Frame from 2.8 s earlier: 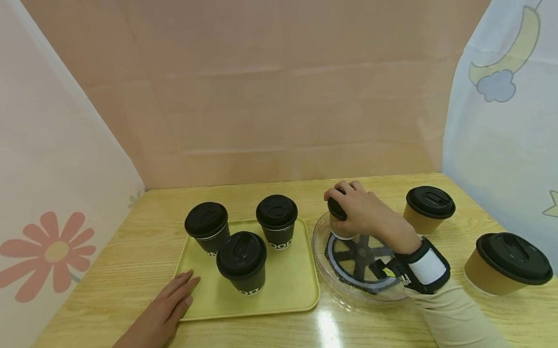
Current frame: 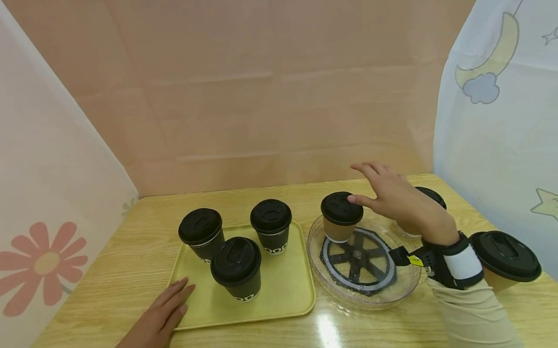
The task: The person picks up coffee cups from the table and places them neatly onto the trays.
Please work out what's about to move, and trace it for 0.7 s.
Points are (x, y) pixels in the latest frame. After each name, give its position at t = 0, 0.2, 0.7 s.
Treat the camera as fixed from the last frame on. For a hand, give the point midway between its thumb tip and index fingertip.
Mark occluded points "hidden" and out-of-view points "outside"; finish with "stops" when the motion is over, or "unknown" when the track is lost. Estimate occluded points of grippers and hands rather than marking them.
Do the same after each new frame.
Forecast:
right hand: (355, 184) (357, 183) (366, 182)

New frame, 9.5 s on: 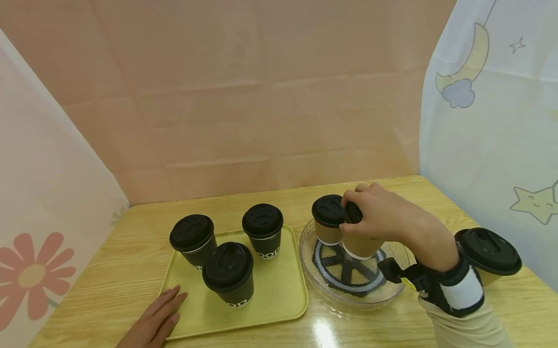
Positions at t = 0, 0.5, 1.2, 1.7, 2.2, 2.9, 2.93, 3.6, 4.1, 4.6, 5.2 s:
brown paper coffee cup with black lid: (364, 228) (356, 236) (341, 247) (336, 253) (336, 256) stops
right hand: (347, 221) (335, 232) (321, 244) (316, 247) (317, 251) (318, 257) (318, 256) (315, 260) (314, 252) (317, 230) (336, 220)

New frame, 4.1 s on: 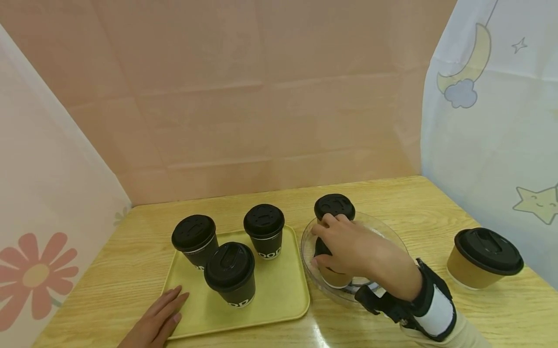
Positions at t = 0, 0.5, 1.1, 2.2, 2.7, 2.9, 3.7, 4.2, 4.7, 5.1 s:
left hand: (186, 308) (187, 308) (186, 308) (186, 307) (181, 294) (178, 289) (197, 278) (235, 276) (281, 282) (312, 288)
right hand: (315, 252) (318, 229) (337, 220) (467, 217) (475, 222) (472, 221) (469, 222) (471, 225) stops

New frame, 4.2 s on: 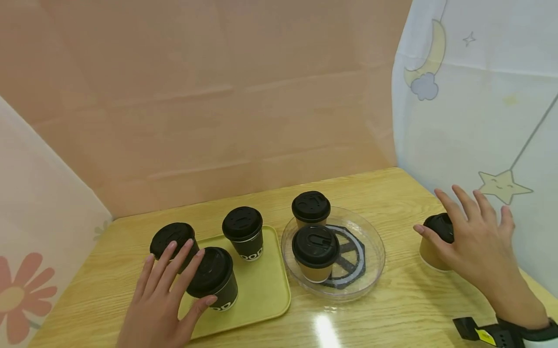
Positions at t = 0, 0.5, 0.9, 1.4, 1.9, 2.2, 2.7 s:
left hand: (209, 279) (253, 280) (283, 283) (310, 283) (330, 295) (336, 301) (331, 302)

